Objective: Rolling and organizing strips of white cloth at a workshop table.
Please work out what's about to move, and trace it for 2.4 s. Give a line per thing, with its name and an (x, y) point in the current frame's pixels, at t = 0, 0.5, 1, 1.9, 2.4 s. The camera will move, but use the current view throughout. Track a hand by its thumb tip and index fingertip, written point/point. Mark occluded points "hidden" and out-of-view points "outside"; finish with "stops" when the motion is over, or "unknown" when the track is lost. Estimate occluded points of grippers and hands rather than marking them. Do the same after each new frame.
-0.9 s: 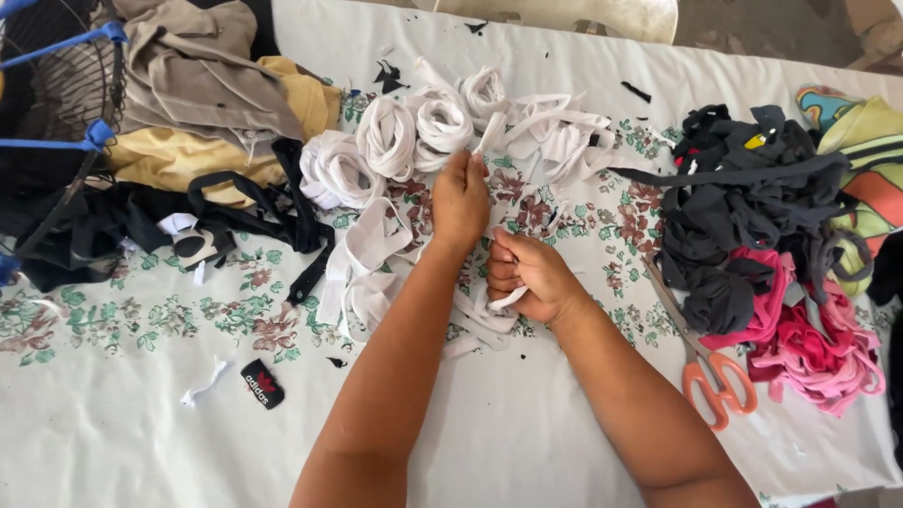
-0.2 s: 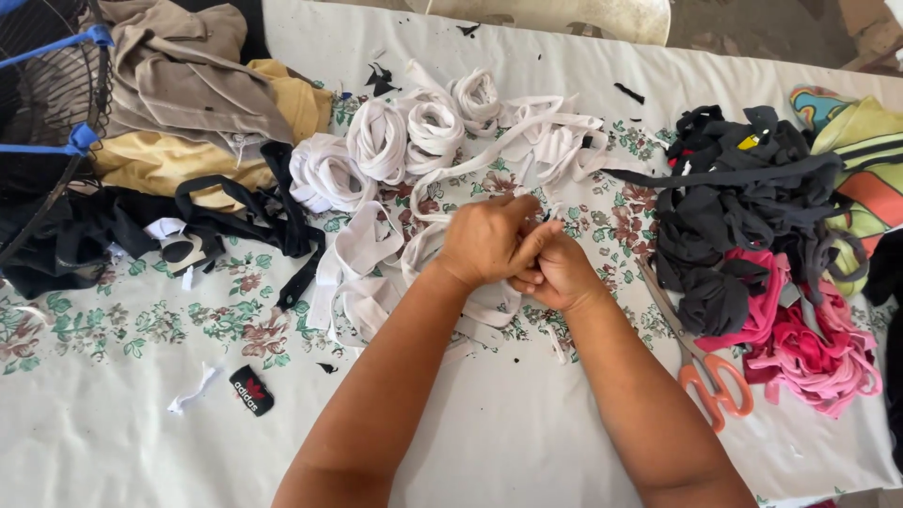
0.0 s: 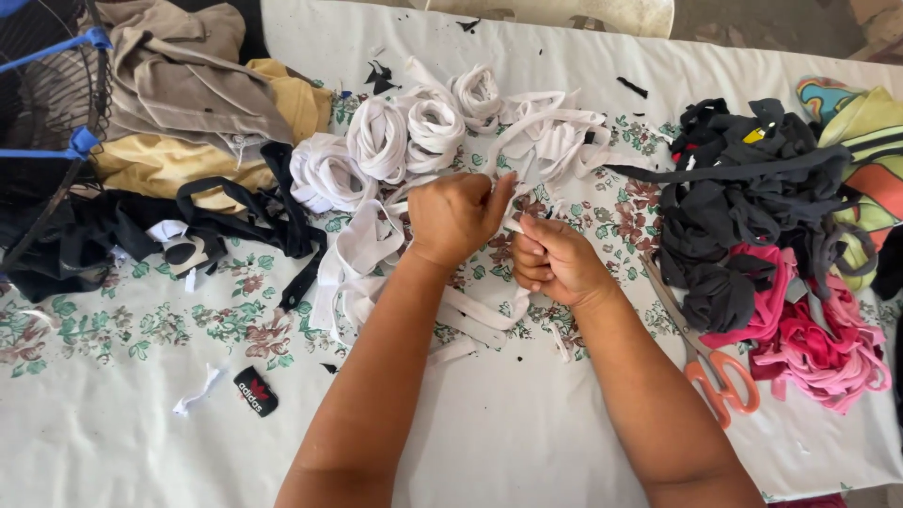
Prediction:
long white cloth strip: (514, 229) (516, 281) (553, 219) (563, 209) (568, 202)
left hand: (512, 175)/(480, 209) (574, 208)/(568, 168) (509, 176)/(480, 202) (556, 268)/(539, 274) (558, 295)/(543, 295)
right hand: (531, 214)/(544, 252) (551, 215)/(556, 251) (630, 164)/(594, 181) (650, 95)/(628, 120) (622, 76)/(613, 106)

